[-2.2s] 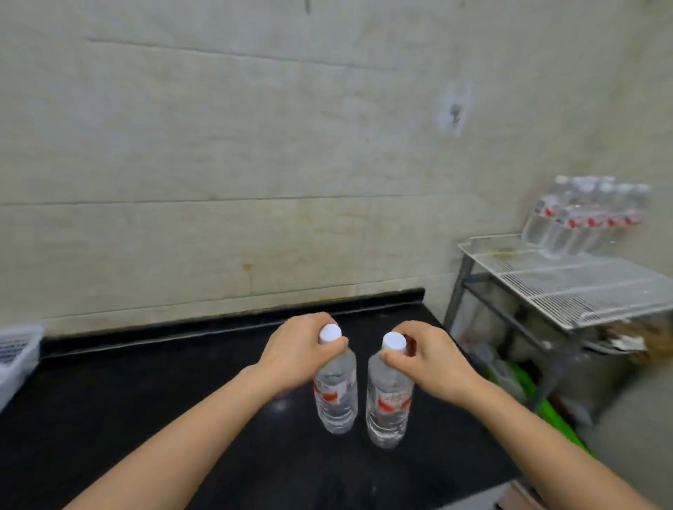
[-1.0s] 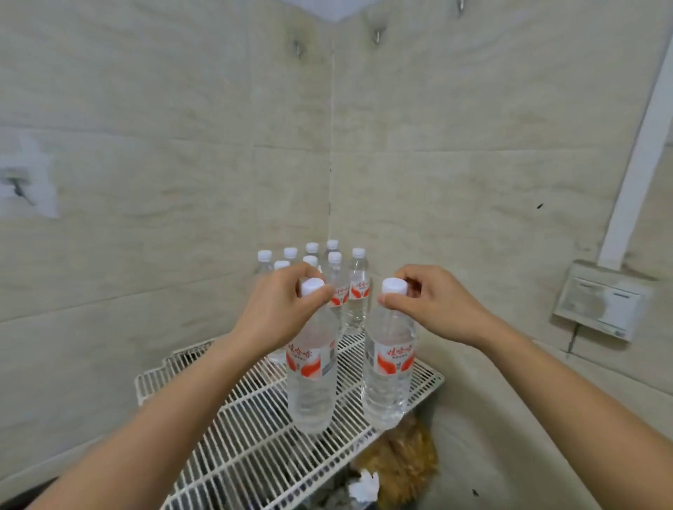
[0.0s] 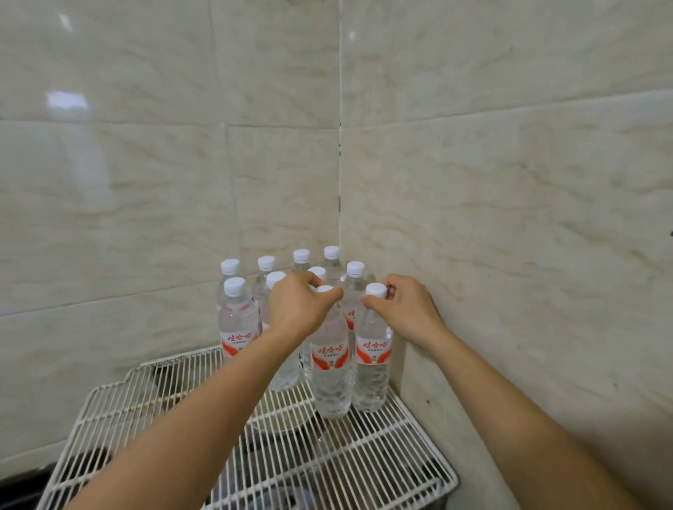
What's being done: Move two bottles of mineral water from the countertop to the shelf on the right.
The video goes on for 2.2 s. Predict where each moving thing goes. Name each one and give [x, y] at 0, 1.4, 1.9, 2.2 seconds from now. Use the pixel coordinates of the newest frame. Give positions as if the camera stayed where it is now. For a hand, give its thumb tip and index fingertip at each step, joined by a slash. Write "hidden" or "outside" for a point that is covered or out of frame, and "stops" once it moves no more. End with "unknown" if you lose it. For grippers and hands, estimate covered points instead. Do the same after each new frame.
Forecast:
left hand: [341, 286]/[326, 294] [332, 293]/[314, 280] outside unknown
right hand: [362, 297]/[372, 299] [370, 297]/[374, 279] outside/[30, 393] outside

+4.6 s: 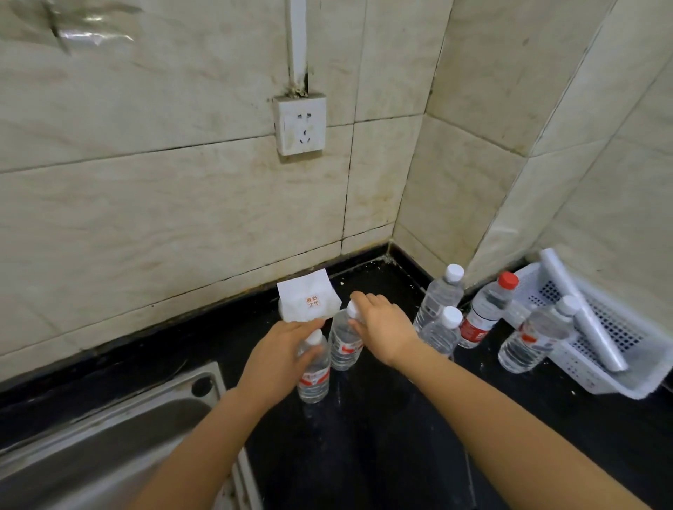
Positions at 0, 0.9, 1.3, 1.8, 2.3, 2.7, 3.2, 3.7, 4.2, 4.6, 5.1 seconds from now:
white-capped water bottle: [313, 369] outside hidden hidden hidden hidden hidden hidden hidden hidden hidden
white-capped water bottle: [345, 338] outside hidden hidden hidden hidden hidden hidden hidden hidden hidden
left hand: [321, 342]/[320, 309] outside unknown
right hand: [351, 316]/[351, 293] outside unknown

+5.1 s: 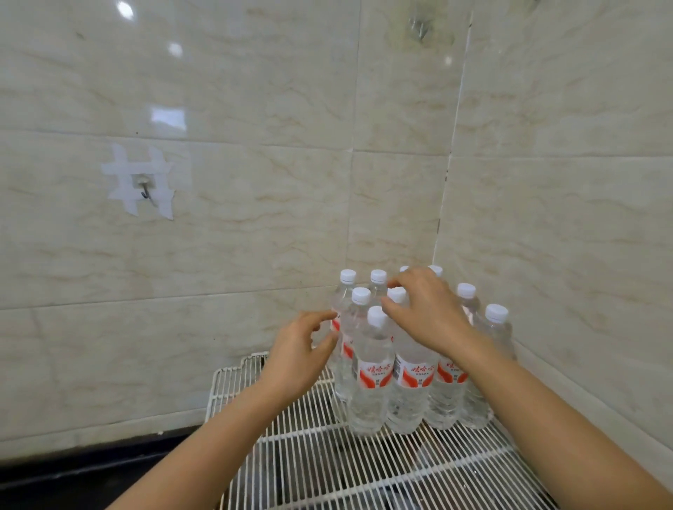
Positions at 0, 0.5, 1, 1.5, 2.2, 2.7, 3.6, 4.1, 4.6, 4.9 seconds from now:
left hand: [338, 326]/[337, 303] outside unknown
right hand: [384, 292]/[386, 284] [30, 469]/[69, 420] unknown

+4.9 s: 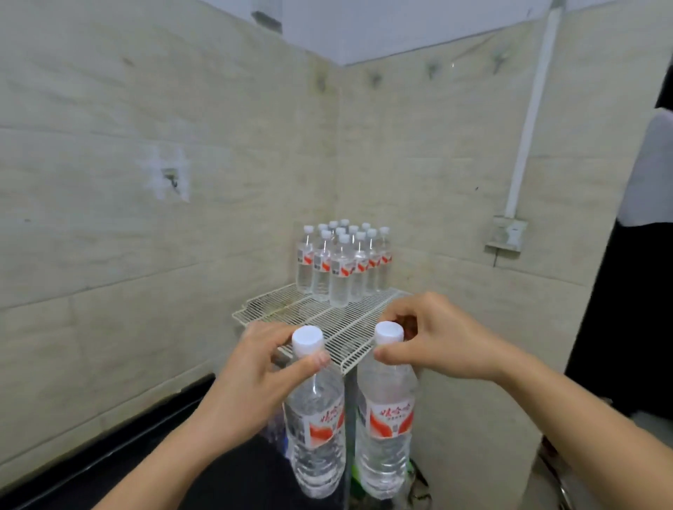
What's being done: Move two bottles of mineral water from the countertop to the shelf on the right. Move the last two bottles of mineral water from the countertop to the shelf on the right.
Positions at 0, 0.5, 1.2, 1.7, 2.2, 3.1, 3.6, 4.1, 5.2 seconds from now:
white-capped water bottle: [314, 415] [389, 278] [395, 263] [396, 264] [395, 263] stops
white-capped water bottle: [386, 412] [422, 280] [411, 262] [405, 260] stops
left hand: [330, 356]/[323, 352] [404, 236]/[404, 235] [400, 237]/[401, 233] [399, 239]/[403, 231] [396, 238]/[401, 229] [391, 241]/[379, 230] [255, 339]/[236, 331] unknown
right hand: [380, 355]/[395, 352] [420, 244]/[424, 244] [408, 241]/[404, 235] [400, 241]/[397, 236] [398, 241]/[397, 236] [396, 233]/[392, 224] [294, 317]/[282, 306] outside unknown

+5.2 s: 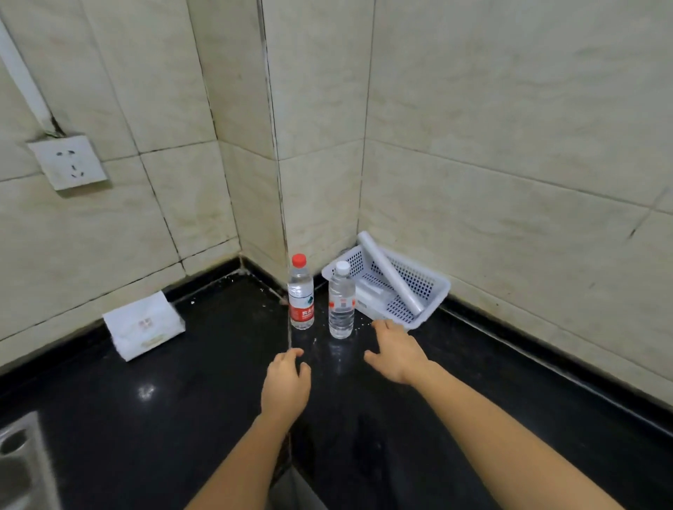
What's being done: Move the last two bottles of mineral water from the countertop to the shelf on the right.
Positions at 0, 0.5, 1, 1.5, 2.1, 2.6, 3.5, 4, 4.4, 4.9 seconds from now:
red-capped water bottle: [301, 292] [301, 290] [300, 301] [379, 399] outside hidden hidden hidden hidden hidden
white-capped water bottle: [342, 301] [339, 302] [353, 317] [484, 481] hidden hidden hidden hidden hidden hidden
left hand: [302, 361]/[299, 348] [298, 265]/[296, 254] [304, 290]/[300, 271] [406, 373]/[396, 368] unknown
right hand: [364, 352]/[374, 321] [335, 271]/[343, 256] [357, 304]/[364, 302] [499, 451]/[509, 453] unknown

